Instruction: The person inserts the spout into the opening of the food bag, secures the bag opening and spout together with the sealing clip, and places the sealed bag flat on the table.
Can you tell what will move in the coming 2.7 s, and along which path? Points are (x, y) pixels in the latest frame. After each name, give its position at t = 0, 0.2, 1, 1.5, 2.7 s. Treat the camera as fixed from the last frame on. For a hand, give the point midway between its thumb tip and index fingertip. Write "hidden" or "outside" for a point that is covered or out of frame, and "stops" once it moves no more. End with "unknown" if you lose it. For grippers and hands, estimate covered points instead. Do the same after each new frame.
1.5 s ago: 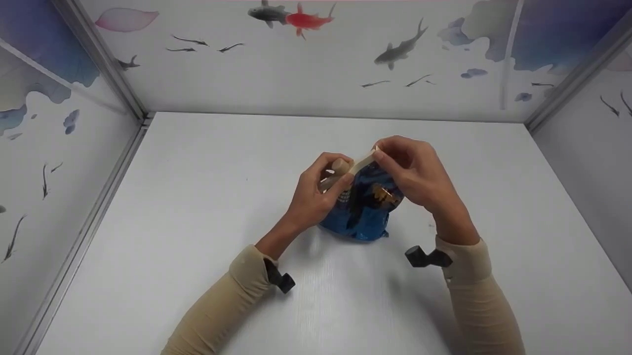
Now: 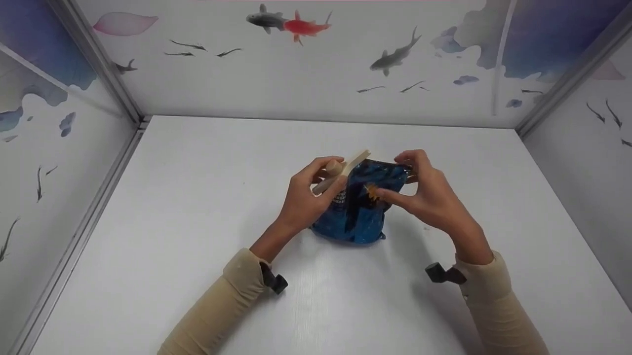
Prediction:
cream sealing clip with spout: (342, 172) (340, 171) (338, 172) (334, 167) (324, 176)
left hand: (349, 172) (348, 172) (334, 198) (331, 197) (324, 193)
right hand: (389, 177) (390, 184) (383, 204) (381, 204) (376, 210)

